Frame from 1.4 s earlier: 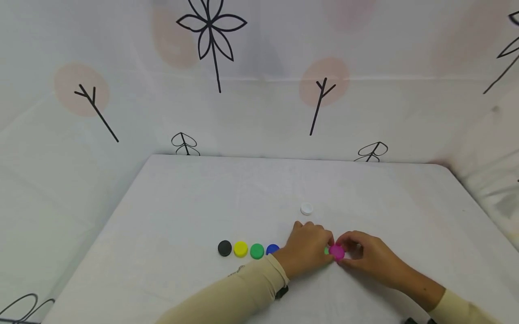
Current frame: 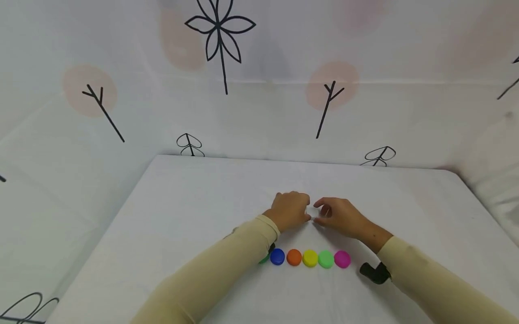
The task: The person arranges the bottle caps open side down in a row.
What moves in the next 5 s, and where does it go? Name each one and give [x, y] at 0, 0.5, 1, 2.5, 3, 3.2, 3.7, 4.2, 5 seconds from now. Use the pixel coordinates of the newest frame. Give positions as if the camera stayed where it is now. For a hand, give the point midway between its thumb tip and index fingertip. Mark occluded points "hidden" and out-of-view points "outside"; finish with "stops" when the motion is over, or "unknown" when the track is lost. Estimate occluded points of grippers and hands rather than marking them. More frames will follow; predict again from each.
white bottle cap with blue logo: [312, 212] [313, 212] [312, 212] [313, 203] [315, 208] [317, 208] [321, 212] [327, 216] [350, 237]
left hand: [317, 213] [318, 214] [316, 215] [320, 204] [322, 211] [323, 212] [328, 215] [334, 220] [355, 241]
right hand: [322, 216] [320, 216] [320, 216] [321, 203] [326, 207] [327, 211] [332, 216] [336, 219] [357, 241]

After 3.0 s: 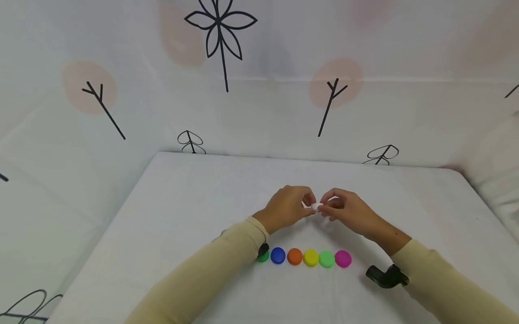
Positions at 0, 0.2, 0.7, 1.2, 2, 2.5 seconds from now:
white bottle cap with blue logo: [316, 207] [318, 208] [322, 211] [328, 215] [351, 237] [358, 247]
left hand: [323, 210] [324, 212] [329, 215] [335, 220] [356, 241] [363, 251]
right hand: [327, 207] [328, 210] [333, 216] [337, 218] [358, 241] [366, 252]

